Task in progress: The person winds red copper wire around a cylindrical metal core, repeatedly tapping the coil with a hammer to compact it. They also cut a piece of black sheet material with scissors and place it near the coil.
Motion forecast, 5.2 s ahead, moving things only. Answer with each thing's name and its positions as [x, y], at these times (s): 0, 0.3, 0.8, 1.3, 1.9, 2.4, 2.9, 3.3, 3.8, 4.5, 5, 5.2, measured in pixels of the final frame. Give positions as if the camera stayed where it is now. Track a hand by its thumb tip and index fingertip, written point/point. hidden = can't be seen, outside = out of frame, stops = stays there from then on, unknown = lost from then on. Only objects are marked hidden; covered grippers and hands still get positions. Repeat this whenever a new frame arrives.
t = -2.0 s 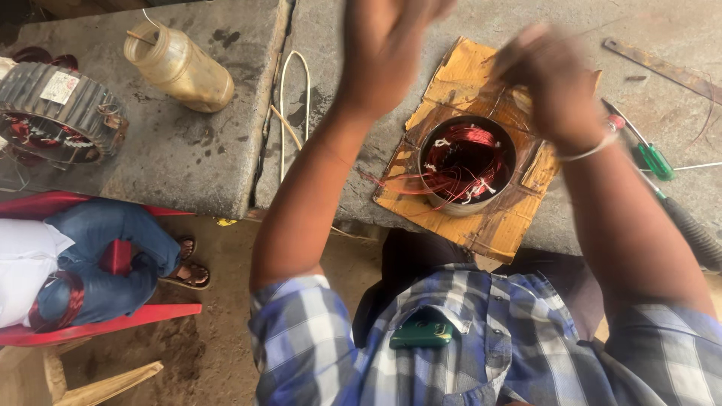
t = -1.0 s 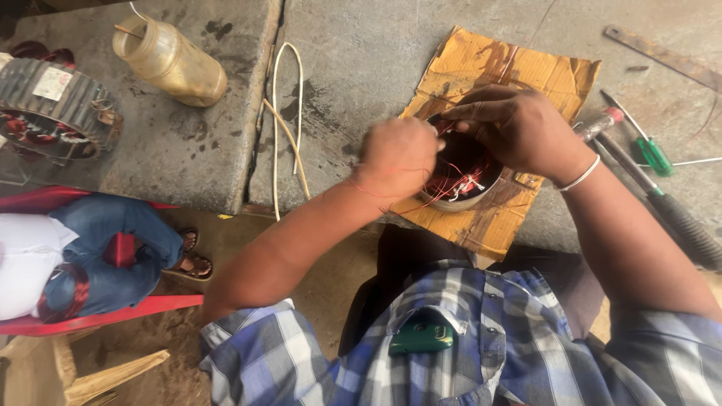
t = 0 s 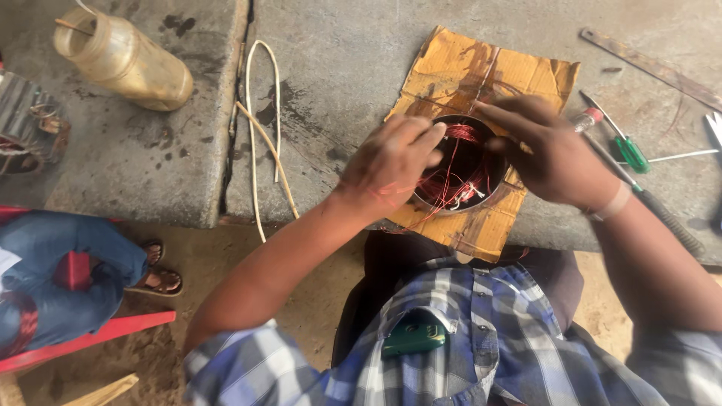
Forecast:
left hand: [438, 161]/[436, 136] [444, 217]/[452, 168] [437, 203]/[443, 186] [424, 178]/[426, 166] [330, 111]/[334, 104] [343, 252]/[344, 242] [443, 205]/[442, 183] [445, 202]/[431, 193] [448, 198]/[433, 188] [451, 195]/[436, 183] [440, 183]/[442, 180] [435, 182]/[443, 178]
right hand: [488, 154]/[472, 118] [485, 211]/[472, 172] [472, 197]/[463, 181] [508, 136]/[496, 130] [699, 99]/[675, 96] [533, 285]/[525, 262] [468, 203]/[453, 185] [460, 201]/[456, 192] [461, 193]/[459, 187] [462, 187]/[461, 185] [461, 191]/[448, 189] [471, 194]/[468, 189]

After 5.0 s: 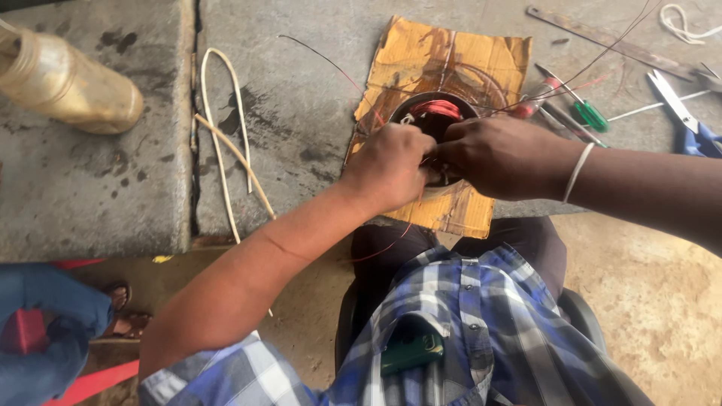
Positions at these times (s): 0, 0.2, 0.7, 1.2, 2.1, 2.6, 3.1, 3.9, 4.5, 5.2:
cylindrical metal stator with red copper windings: [434, 139] [433, 138] [430, 138] [436, 139] [435, 141] [444, 156] [443, 152] [440, 139] [430, 138] [423, 139]
left hand: [422, 166]/[423, 162] [418, 164]/[426, 159] [431, 170]/[425, 167] [428, 168]/[424, 176] [437, 185]/[434, 177] [430, 207]/[431, 173] [430, 197]/[433, 167] [439, 188]/[447, 160] [380, 161]/[374, 130] [351, 140]/[349, 134]
right hand: [445, 169]/[432, 170] [454, 172]/[449, 167] [443, 172]/[455, 170] [454, 168]/[463, 164] [465, 174]/[473, 178] [497, 215]/[483, 195] [494, 192]/[490, 183] [477, 177]/[463, 160] [450, 59]/[405, 87] [499, 132]/[489, 118]

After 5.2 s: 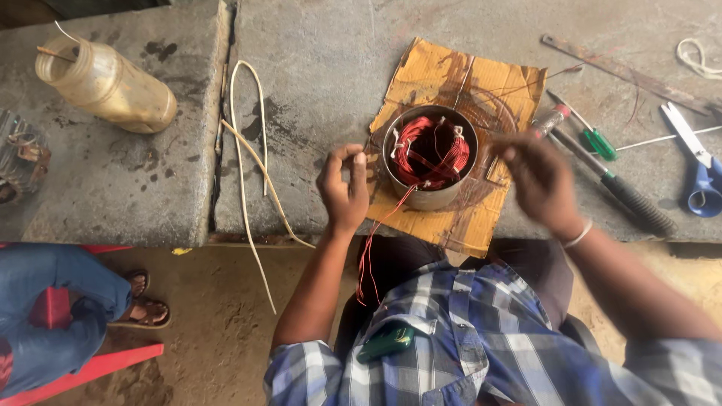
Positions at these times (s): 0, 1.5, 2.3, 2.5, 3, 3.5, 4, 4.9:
left hand: [361, 152]/[359, 147] [368, 162]/[378, 135] [419, 179]/[417, 155] [430, 183]/[431, 146] [428, 163]/[426, 159] [421, 172]/[421, 167] [430, 173]/[431, 165] [426, 190]/[434, 160]
right hand: [502, 155]/[494, 141] [488, 135]/[481, 126] [437, 186]/[434, 169] [445, 177]/[444, 163] [449, 167]/[432, 161] [444, 165]/[439, 169] [450, 171]/[452, 167] [444, 180]/[442, 174]

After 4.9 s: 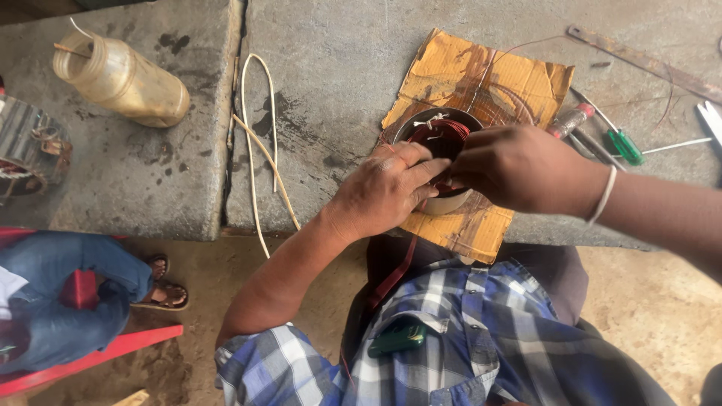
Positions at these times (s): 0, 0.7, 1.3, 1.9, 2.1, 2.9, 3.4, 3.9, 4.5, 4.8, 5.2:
cylindrical metal stator with red copper windings: [438, 159] [437, 155] [436, 158] [436, 158] [440, 157] [446, 152] [453, 163] [455, 163] [465, 172] [447, 153] [442, 159]
red-tipped hammer with black grip: [600, 151] [600, 151] [600, 151] [600, 151] [600, 151] [600, 151] [600, 151] [600, 151] [600, 151] [600, 151] [620, 168]
left hand: [435, 194]/[444, 164] [425, 177]/[421, 180] [422, 174]/[415, 179] [426, 172]/[420, 172] [426, 177]/[423, 176] [430, 200]/[439, 169] [438, 201]/[443, 166] [436, 201]/[439, 170] [432, 215]/[432, 190] [433, 200]/[447, 179] [444, 180]/[451, 176]
right hand: [453, 186]/[452, 179] [459, 188]/[466, 182] [452, 184]/[462, 182] [449, 179]/[456, 180] [455, 179]/[440, 184] [464, 188]/[463, 187] [488, 208]/[489, 202] [512, 205]/[497, 192] [500, 230]/[489, 205] [483, 182]/[481, 175] [603, 158]/[635, 141]

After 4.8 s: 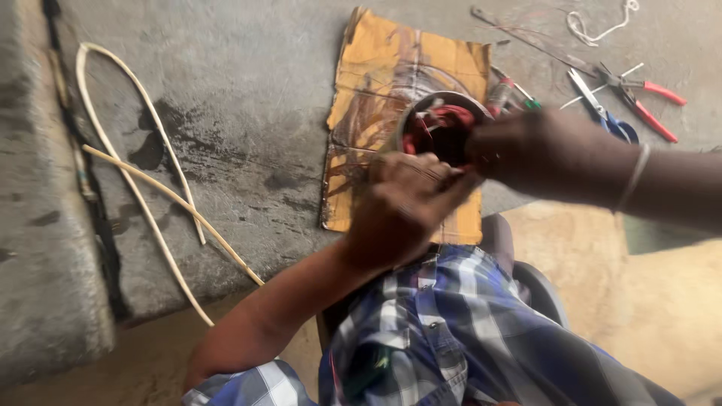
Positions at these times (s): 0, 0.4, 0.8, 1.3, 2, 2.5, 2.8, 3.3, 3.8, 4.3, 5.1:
cylindrical metal stator with red copper windings: [440, 144] [444, 153] [441, 153] [439, 150] [441, 152] [436, 150] [433, 150] [427, 152] [443, 152] [424, 151] [411, 156]
red-tipped hammer with black grip: [513, 104] [540, 131] [556, 122] [581, 155] [567, 130] [556, 179] [548, 173] [525, 137] [578, 134] [561, 134] [561, 134]
left hand: [459, 200]/[470, 174] [453, 175]/[457, 169] [448, 160]/[447, 149] [438, 166]/[432, 162] [439, 166]/[432, 162] [439, 156]/[430, 150] [436, 154]/[426, 146] [425, 121]/[424, 117] [405, 159]/[389, 121] [416, 188]/[417, 168] [396, 257]/[399, 245]
right hand: [485, 168]/[478, 161] [525, 125]/[543, 106] [548, 129]/[553, 122] [551, 167]/[546, 144] [546, 149]/[521, 123] [535, 174]/[539, 175] [542, 172]/[527, 167] [517, 155]/[486, 135] [567, 144]/[573, 110] [509, 187]/[507, 162] [501, 186]/[500, 165]

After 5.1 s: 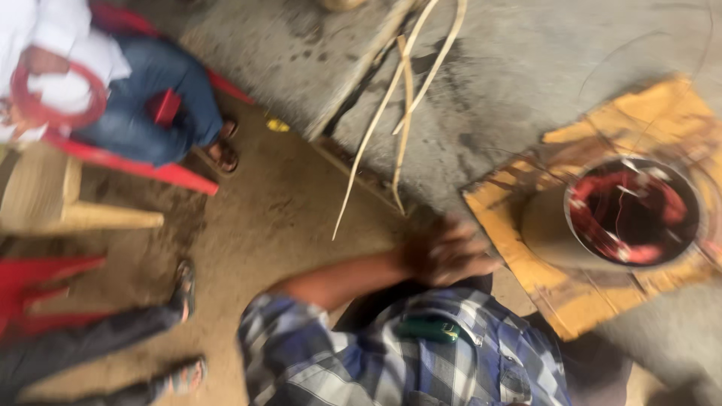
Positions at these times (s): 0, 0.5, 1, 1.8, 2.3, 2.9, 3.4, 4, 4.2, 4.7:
cylindrical metal stator with red copper windings: [615, 214] [615, 214] [615, 214] [615, 214] [615, 214] [615, 214] [584, 231] [566, 240] [563, 239] [570, 223]
left hand: [486, 266]/[498, 257] [408, 280]/[401, 269] [402, 280]/[397, 265] [369, 359]/[364, 344] outside [428, 248]/[430, 231] [588, 250]/[577, 251] [555, 257]/[546, 266] [553, 256]/[540, 266] [568, 248]/[553, 249]

